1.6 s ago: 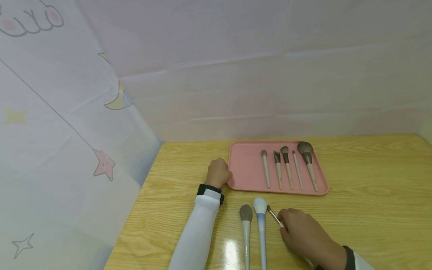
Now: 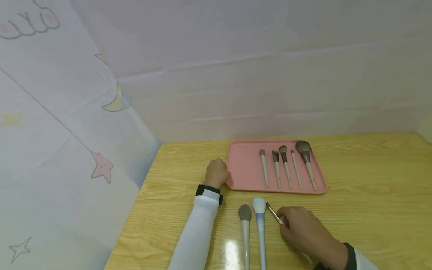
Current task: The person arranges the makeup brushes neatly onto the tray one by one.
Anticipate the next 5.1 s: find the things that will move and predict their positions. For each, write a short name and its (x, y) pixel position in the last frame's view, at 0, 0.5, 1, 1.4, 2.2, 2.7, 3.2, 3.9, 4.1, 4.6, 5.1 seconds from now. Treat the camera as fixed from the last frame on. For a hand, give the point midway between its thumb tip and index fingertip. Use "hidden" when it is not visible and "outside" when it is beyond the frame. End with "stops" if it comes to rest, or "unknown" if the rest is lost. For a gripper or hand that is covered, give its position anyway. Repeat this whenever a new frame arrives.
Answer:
thin white eyeshadow brush with small dark tip: (281, 222) (280, 222) (281, 222) (281, 222) (280, 220) (275, 206) (264, 186) (259, 173) (257, 168) (255, 169) (254, 169)
right hand: (284, 224) (284, 225) (284, 224) (284, 223) (283, 221) (277, 207) (268, 188) (262, 163) (263, 165) (259, 164) (259, 164)

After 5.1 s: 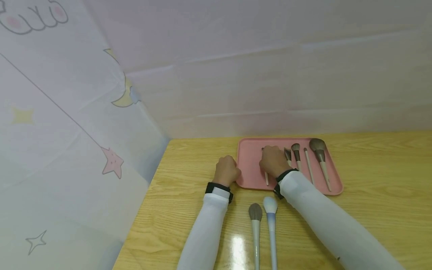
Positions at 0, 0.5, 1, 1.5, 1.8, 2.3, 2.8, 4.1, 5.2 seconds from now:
right hand: (270, 162) (270, 162) (271, 162) (273, 165) (270, 166) (272, 173) (276, 183) (278, 235) (282, 237)

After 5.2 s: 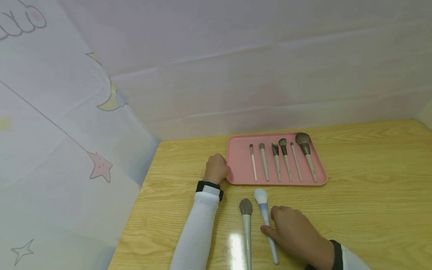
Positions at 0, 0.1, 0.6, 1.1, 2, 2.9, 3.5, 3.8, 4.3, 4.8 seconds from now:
blue makeup brush with white bristles: (267, 225) (269, 223) (281, 220) (289, 215) (290, 213) (289, 213) (289, 214) (291, 214) (291, 214) (285, 201)
right hand: (272, 229) (274, 229) (285, 224) (295, 218) (292, 214) (289, 215) (290, 216) (292, 216) (292, 216) (284, 201)

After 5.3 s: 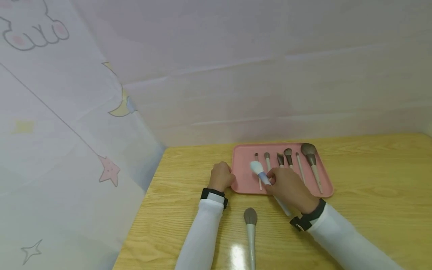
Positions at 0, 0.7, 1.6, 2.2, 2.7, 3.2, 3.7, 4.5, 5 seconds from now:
blue makeup brush with white bristles: (269, 187) (253, 168) stops
right hand: (271, 184) (259, 166) (258, 164) (257, 166) (261, 173) (269, 180) (274, 218) (255, 256) (257, 249)

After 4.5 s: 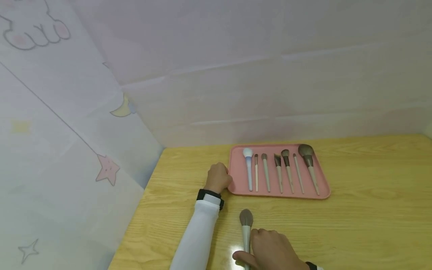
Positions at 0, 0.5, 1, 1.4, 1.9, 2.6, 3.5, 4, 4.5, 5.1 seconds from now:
large pale-handled brush with tapered gray bristles: (246, 244) (246, 243) (249, 243) (248, 243) (251, 243) (253, 240) (257, 239) stops
right hand: (249, 257) (251, 251) (253, 251) (255, 252) (260, 249) (253, 253) (262, 241) (264, 240) stops

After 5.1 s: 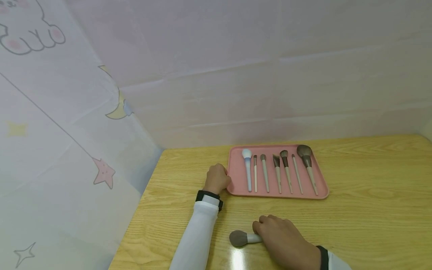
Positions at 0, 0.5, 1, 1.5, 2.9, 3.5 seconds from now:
large pale-handled brush with tapered gray bristles: (259, 238) (259, 239) (263, 222) (255, 191) (236, 169) (235, 169)
right hand: (265, 239) (264, 240) (268, 223) (258, 194) (241, 167) (240, 165)

